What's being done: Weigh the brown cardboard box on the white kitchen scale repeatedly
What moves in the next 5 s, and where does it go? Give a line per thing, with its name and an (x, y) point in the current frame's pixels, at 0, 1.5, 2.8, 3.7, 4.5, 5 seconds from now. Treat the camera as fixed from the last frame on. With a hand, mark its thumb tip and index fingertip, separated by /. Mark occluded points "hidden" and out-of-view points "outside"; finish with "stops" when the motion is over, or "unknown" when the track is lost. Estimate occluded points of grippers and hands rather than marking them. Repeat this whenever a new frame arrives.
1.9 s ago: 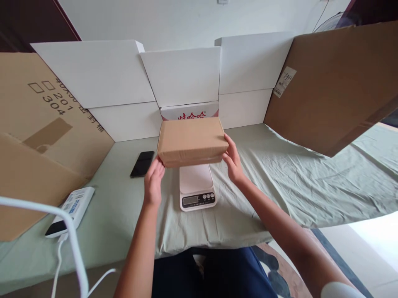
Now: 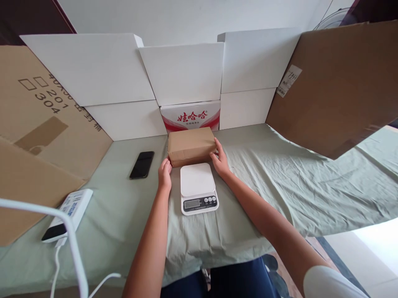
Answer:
small brown cardboard box: (192, 147) (192, 160) (194, 167) (194, 167) (194, 149) (191, 144)
left hand: (170, 159)/(172, 155) (159, 193)/(160, 176) (151, 203)/(159, 186) (152, 203)/(159, 187) (159, 176)/(163, 164) (168, 154)/(170, 151)
right hand: (211, 153)/(213, 138) (219, 178)/(230, 155) (223, 187)/(223, 167) (223, 183)/(223, 162) (220, 163)/(223, 143) (212, 146)/(214, 136)

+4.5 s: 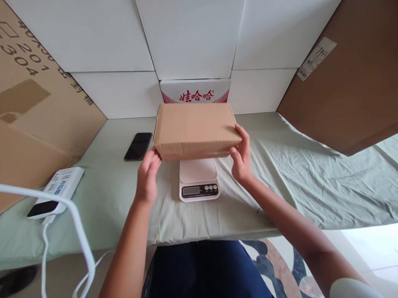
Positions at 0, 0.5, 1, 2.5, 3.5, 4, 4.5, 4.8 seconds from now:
small brown cardboard box: (197, 131) (193, 127) (195, 122) (199, 151) (194, 129) (194, 126) (197, 151) (199, 151)
left hand: (155, 158)/(161, 146) (166, 136)/(169, 133) unknown
right hand: (226, 148)/(231, 126) (217, 131)/(220, 119) (217, 135)/(224, 116) (230, 167)/(236, 143) (219, 133)/(221, 119) (215, 136)/(220, 118) (224, 173)/(238, 142) (224, 172)/(237, 142)

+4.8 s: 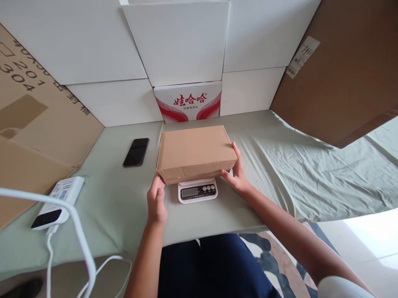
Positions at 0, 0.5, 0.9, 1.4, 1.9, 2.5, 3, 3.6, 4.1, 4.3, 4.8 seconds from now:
small brown cardboard box: (195, 154) (196, 153) (192, 128) (193, 132) (192, 125) (193, 153) (193, 152) (193, 153) (194, 121) (192, 132) (192, 132)
left hand: (160, 186)/(165, 168) (162, 186)/(164, 167) (165, 140)/(168, 135) (155, 141)/(161, 137) (163, 147)/(167, 140) (159, 185)/(162, 169) (158, 184)/(161, 169) (156, 185)/(151, 166) (163, 146)/(162, 134) (168, 142)/(168, 135) (166, 144)/(167, 139)
right hand: (220, 173)/(231, 142) (225, 172)/(233, 141) (213, 134)/(220, 116) (214, 136)/(221, 122) (214, 145)/(227, 120) (221, 168)/(228, 142) (223, 167)/(227, 143) (227, 165)/(232, 141) (219, 140)/(229, 114) (211, 133)/(218, 116) (214, 136)/(217, 122)

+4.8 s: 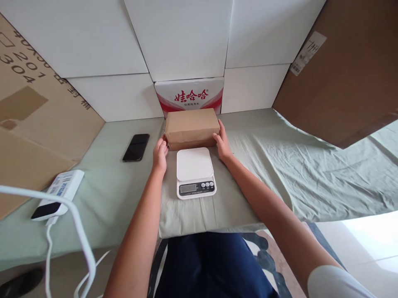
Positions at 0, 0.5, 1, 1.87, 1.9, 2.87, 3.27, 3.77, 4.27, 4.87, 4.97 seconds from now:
small brown cardboard box: (192, 129) (192, 133) (194, 149) (193, 148) (193, 148) (193, 130) stops
left hand: (166, 140)/(167, 135) (158, 160)/(162, 148) (154, 176)/(157, 162) (156, 176)/(159, 162) (155, 175)/(159, 160) (154, 138)/(162, 137) (153, 139)/(163, 137) stops
right hand: (214, 133)/(218, 119) (218, 149)/(227, 123) (229, 160)/(234, 138) (229, 157)/(228, 136) (229, 155)/(228, 134) unknown

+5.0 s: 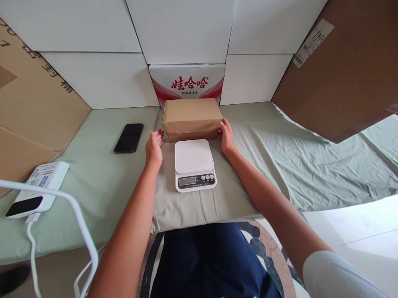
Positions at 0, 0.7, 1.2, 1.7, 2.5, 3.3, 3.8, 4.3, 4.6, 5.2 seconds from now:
small brown cardboard box: (192, 120) (192, 120) (196, 124) (193, 138) (195, 140) (195, 101) (192, 116) (190, 116) (190, 117) (198, 139)
left hand: (150, 128)/(162, 128) (156, 129)/(165, 127) (156, 156)/(160, 139) (154, 176)/(155, 156) (155, 177)/(157, 159) unknown
right hand: (221, 121)/(216, 117) (219, 122)/(217, 113) (227, 148)/(236, 122) (230, 160)/(233, 137) (231, 156)/(232, 137) (218, 118)/(229, 99) (221, 119)/(227, 107) (212, 122)/(220, 109) (211, 122)/(216, 108) (227, 165)/(238, 138)

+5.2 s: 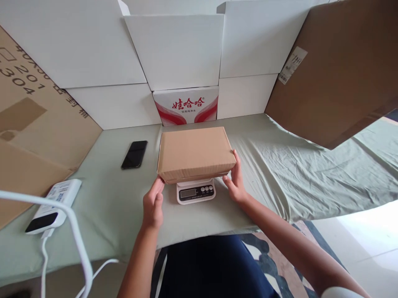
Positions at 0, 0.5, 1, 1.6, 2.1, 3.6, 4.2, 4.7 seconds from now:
small brown cardboard box: (195, 154) (195, 155) (195, 142) (190, 135) (190, 135) (193, 155) (191, 134) (191, 135)
left hand: (159, 191)/(163, 173) (158, 190)/(161, 171) (154, 171)/(161, 157) (150, 146)/(157, 142) (158, 146)/(166, 143) (160, 189)/(159, 173) (159, 145)/(169, 143) (159, 146)/(168, 143)
right hand: (223, 177)/(231, 151) (222, 173)/(230, 148) (223, 155)/(229, 132) (216, 138)/(220, 125) (213, 140)/(216, 126) (225, 176)/(233, 150) (211, 139)/(215, 124) (210, 143)/(215, 129)

